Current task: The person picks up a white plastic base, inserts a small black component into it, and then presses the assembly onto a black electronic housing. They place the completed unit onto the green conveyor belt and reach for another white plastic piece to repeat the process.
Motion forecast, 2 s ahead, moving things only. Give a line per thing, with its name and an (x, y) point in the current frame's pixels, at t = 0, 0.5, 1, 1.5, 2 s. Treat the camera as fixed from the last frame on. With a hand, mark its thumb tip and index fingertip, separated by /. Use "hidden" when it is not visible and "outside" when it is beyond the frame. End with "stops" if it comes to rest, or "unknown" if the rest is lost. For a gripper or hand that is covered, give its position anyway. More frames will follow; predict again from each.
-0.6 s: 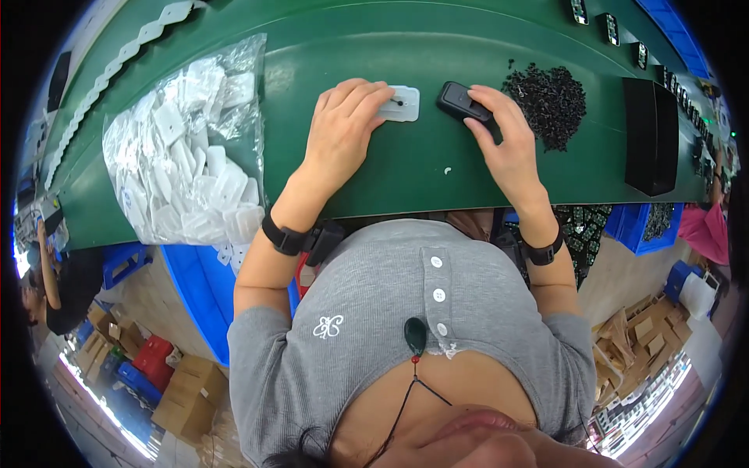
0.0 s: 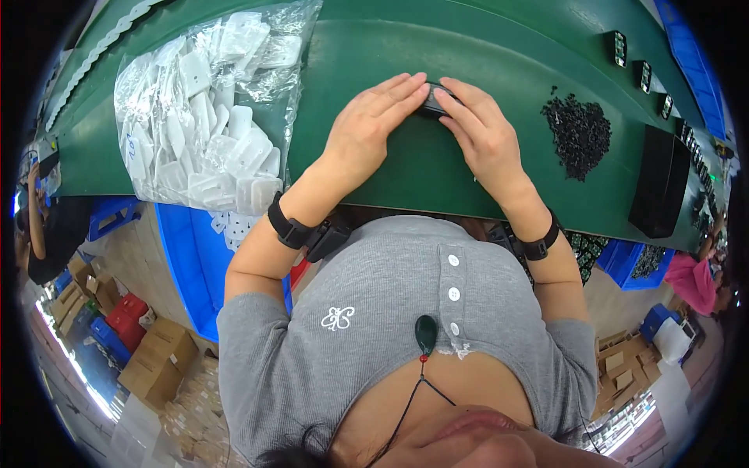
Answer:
white plastic base: (449, 96) (444, 89) outside outside outside
black electronic housing: (435, 99) (443, 72) hidden hidden hidden
left hand: (394, 111)/(425, 88) (433, 105)/(426, 75) (275, 95)/(273, 73) (278, 85)/(281, 51) (263, 71)/(257, 62)
right hand: (448, 118)/(441, 91) (461, 91)/(462, 55) outside outside (519, 35)/(519, 26)

